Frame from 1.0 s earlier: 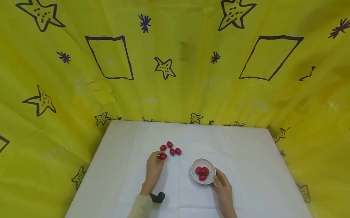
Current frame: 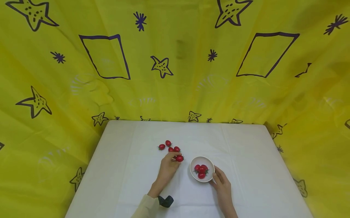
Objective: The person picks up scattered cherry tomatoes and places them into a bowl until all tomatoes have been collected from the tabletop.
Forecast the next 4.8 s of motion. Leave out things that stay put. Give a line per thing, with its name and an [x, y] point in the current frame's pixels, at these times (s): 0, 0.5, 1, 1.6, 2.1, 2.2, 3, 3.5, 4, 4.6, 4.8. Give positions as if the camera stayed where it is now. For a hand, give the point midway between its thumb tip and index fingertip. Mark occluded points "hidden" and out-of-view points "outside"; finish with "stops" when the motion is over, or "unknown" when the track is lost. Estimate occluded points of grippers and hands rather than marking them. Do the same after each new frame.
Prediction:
red cherry tomato: [179, 159] [192, 165] [197, 174] stops
left hand: [183, 160] [196, 166] [201, 174] [202, 174] [203, 174] [203, 174] [188, 156] [171, 149] [166, 148] stops

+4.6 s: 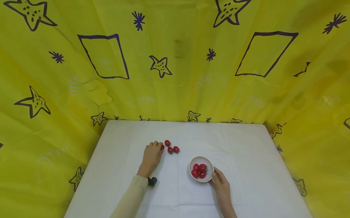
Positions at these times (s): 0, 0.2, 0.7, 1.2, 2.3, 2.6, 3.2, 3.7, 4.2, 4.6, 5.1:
red cherry tomato: [162, 147] [161, 148] [167, 151] [175, 157] [195, 168] stops
left hand: [165, 148] [165, 149] [171, 152] [180, 158] [200, 169] [200, 169] [200, 168] [199, 168] [197, 162] [188, 157] [175, 150]

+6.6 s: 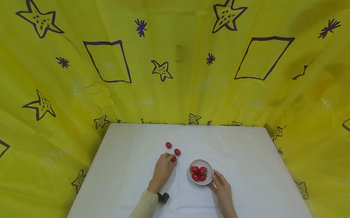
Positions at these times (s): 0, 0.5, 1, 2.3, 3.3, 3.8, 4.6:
red cherry tomato: [174, 160] [177, 162] [186, 164] [198, 165] stops
left hand: [179, 160] [182, 163] [191, 165] [203, 167] [204, 166] [203, 167] [191, 160]

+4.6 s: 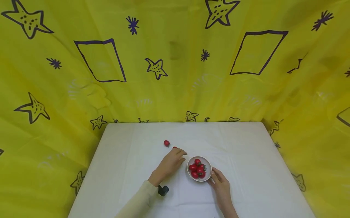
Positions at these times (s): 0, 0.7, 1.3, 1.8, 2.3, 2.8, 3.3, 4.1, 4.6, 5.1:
red cherry tomato: [175, 148] [176, 150] [177, 151] [177, 153] [181, 156] [190, 161] [197, 165] [199, 164] [201, 166] [205, 167]
left hand: [189, 158] [180, 152] [180, 152] [180, 154] [186, 157] [195, 162] [203, 166] [204, 165] [207, 166] [204, 164]

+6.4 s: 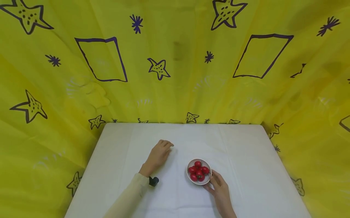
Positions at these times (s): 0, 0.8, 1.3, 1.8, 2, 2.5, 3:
red cherry tomato: hidden [166, 149] [164, 151] [172, 153] [177, 155] [188, 162] hidden
left hand: [174, 149] [169, 149] [169, 151] [177, 154] [182, 156] [194, 164] unknown

